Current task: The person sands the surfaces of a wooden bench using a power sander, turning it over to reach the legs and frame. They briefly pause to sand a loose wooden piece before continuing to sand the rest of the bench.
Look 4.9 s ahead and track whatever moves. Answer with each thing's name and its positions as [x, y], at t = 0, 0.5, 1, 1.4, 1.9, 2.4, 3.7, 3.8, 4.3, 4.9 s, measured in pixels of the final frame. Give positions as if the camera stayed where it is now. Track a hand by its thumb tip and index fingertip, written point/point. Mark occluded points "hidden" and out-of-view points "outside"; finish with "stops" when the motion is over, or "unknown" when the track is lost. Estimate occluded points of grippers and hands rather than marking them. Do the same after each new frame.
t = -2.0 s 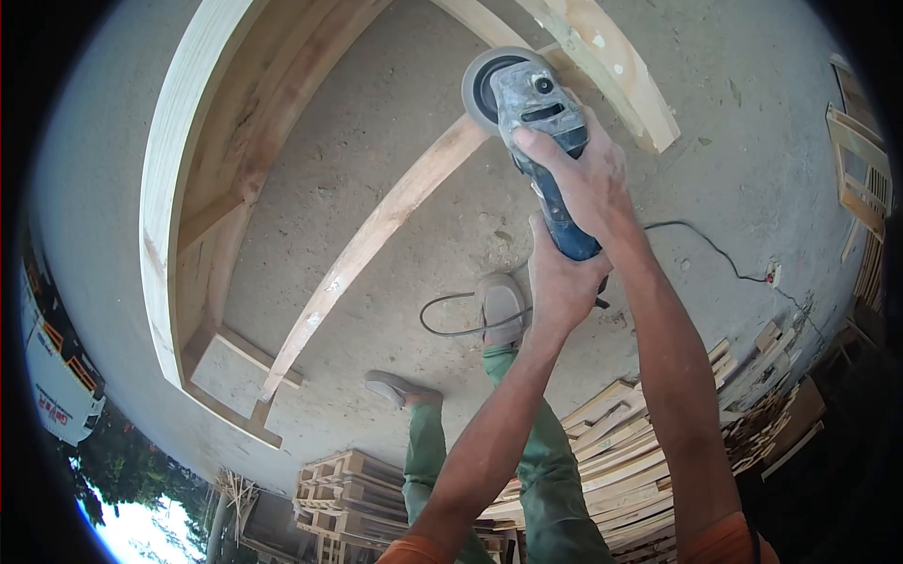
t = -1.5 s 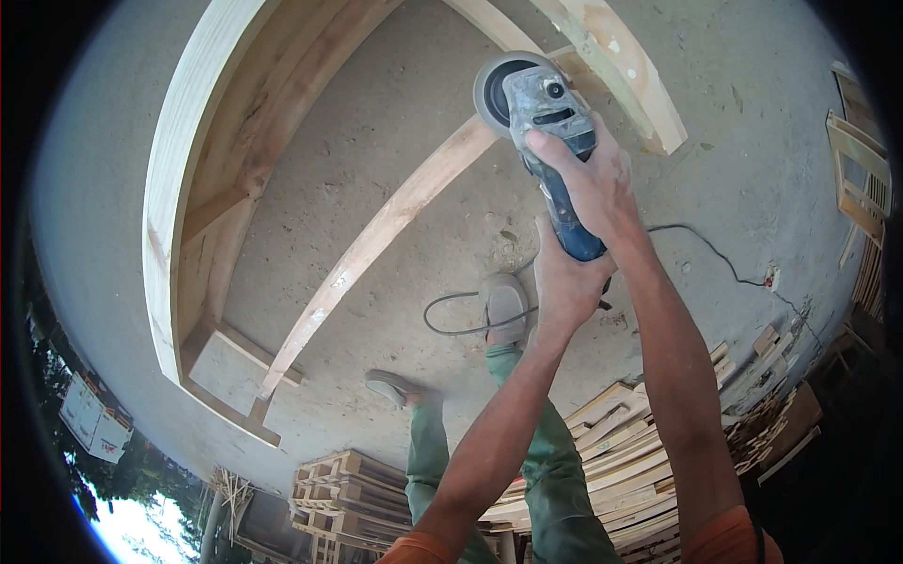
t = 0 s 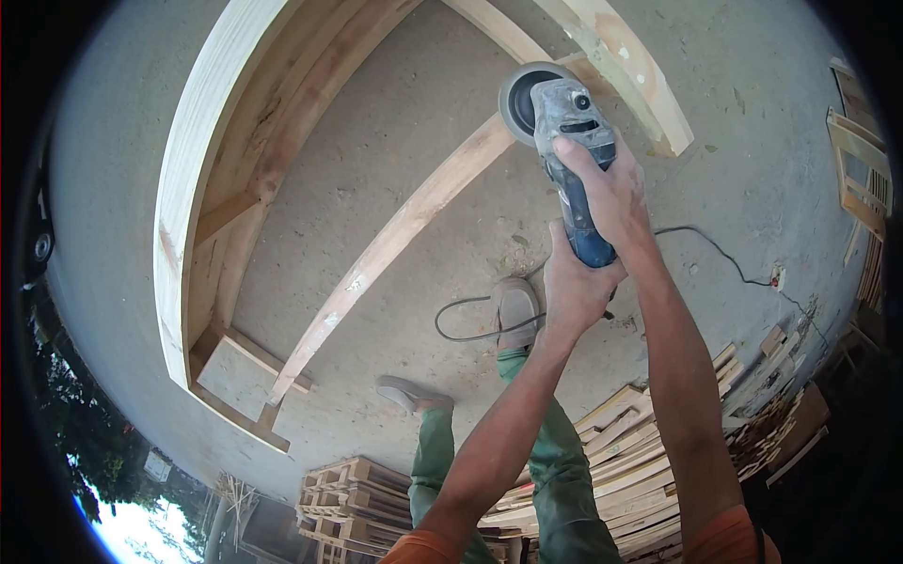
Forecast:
blue and gray corded disc sander: [573, 147] [547, 162] [504, 218] [458, 249] [452, 260] [561, 166] [557, 167] [562, 155] [386, 306] [410, 294]
left hand: [633, 257]/[583, 232] [612, 276]/[567, 247] [588, 306]/[545, 275] [547, 325]/[509, 296] [534, 333]/[495, 316] [633, 267]/[585, 245] [638, 257]/[590, 242] [634, 256]/[586, 241] [472, 353]/[443, 326] [495, 358]/[466, 335]
right hand: [557, 144]/[583, 138] [522, 167]/[559, 152] [477, 230]/[520, 198] [426, 274]/[470, 230] [421, 283]/[461, 242] [543, 161]/[559, 153] [538, 169]/[560, 144] [540, 164]/[560, 144] [361, 333]/[387, 291] [381, 320]/[408, 283]

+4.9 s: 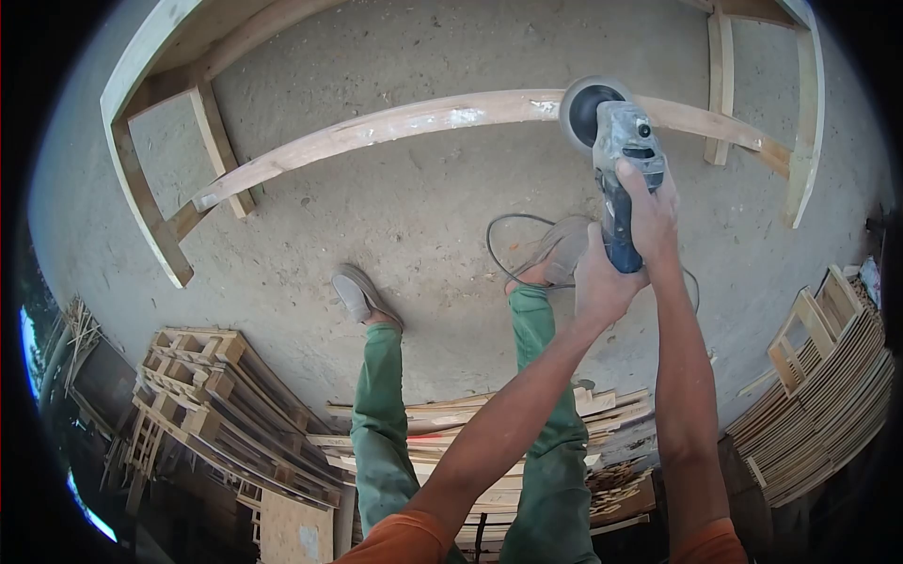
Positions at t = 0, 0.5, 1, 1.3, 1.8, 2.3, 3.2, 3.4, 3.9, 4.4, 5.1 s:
blue and gray corded disc sander: [625, 164] [532, 164] [644, 162] [436, 164] [501, 165] [597, 164] [431, 172] [479, 172] [398, 183] [384, 187] [229, 219]
left hand: [653, 271]/[614, 236] [584, 267]/[542, 227] [662, 270]/[624, 235] [516, 259]/[478, 223] [558, 267]/[518, 231] [630, 273]/[590, 239] [494, 275]/[461, 235] [529, 276]/[494, 239] [455, 281]/[427, 243] [428, 286]/[405, 255] [273, 289]/[272, 267]
right hand: [618, 161]/[629, 154] [503, 172]/[540, 157] [640, 158]/[646, 152] [404, 174]/[450, 150] [470, 172]/[513, 156] [585, 158]/[603, 150] [388, 186]/[441, 164] [443, 180]/[491, 164] [353, 192]/[407, 172] [345, 191]/[389, 169] [203, 235]/[239, 206]

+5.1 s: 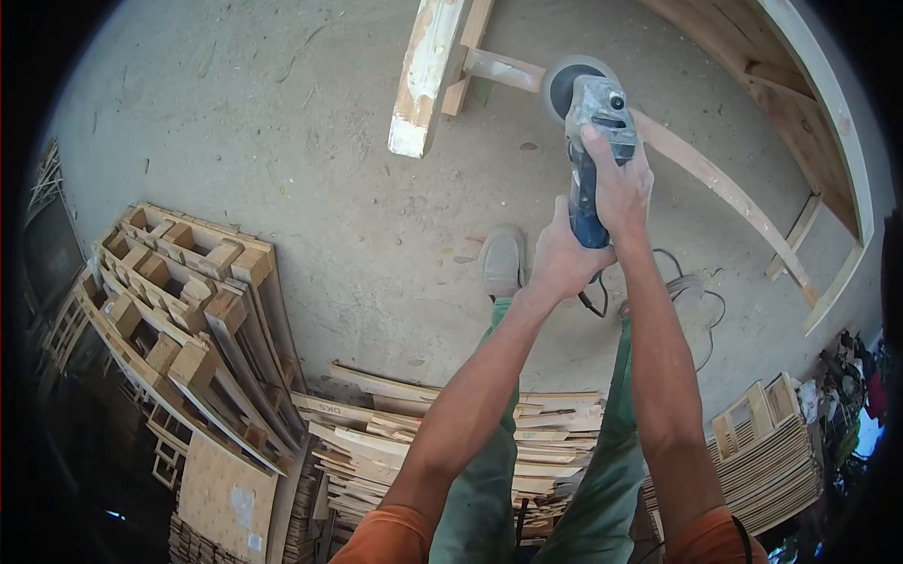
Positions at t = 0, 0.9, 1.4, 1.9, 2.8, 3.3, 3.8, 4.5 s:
blue and gray corded disc sander: [597, 137] [519, 112] [523, 123] [540, 128] [548, 129] [598, 157] [645, 179] [718, 226]
left hand: [619, 253]/[582, 217] [553, 224]/[518, 187] [548, 234]/[515, 196] [564, 237]/[529, 197] [577, 240]/[545, 199] [610, 262]/[581, 216] [649, 276]/[622, 226] [704, 306]/[684, 261]
right hand: [589, 130]/[611, 135] [492, 100]/[531, 101] [494, 113]/[531, 117] [516, 115]/[547, 122] [533, 121]/[562, 128] [588, 154]/[605, 161] [645, 180]/[653, 175] [735, 232]/[724, 223]

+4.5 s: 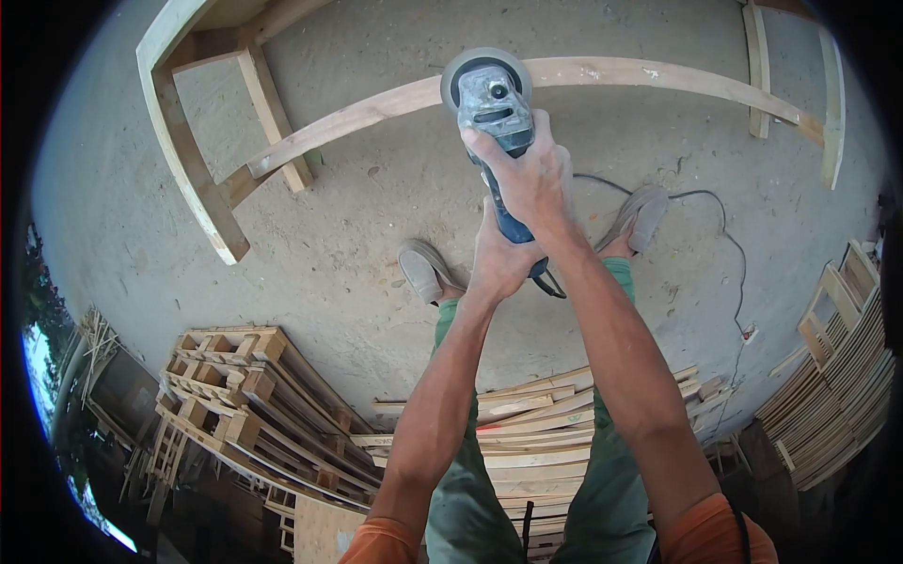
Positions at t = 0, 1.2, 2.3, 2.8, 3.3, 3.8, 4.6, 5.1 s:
blue and gray corded disc sander: [497, 133] [582, 123] [742, 132] [776, 140] [798, 143] [804, 150] [797, 381] outside
left hand: [561, 235]/[521, 192] [634, 228]/[591, 177] [761, 217]/[733, 181] [789, 219]/[764, 182] [800, 218]/[780, 185] [804, 220]/[785, 187] [773, 475]/[749, 445] outside
right hand: [463, 134]/[514, 120] [568, 123]/[595, 125] [753, 134]/[744, 140] [785, 143]/[773, 147] [811, 142]/[795, 144] [817, 146]/[802, 148] [794, 405]/[784, 356] outside

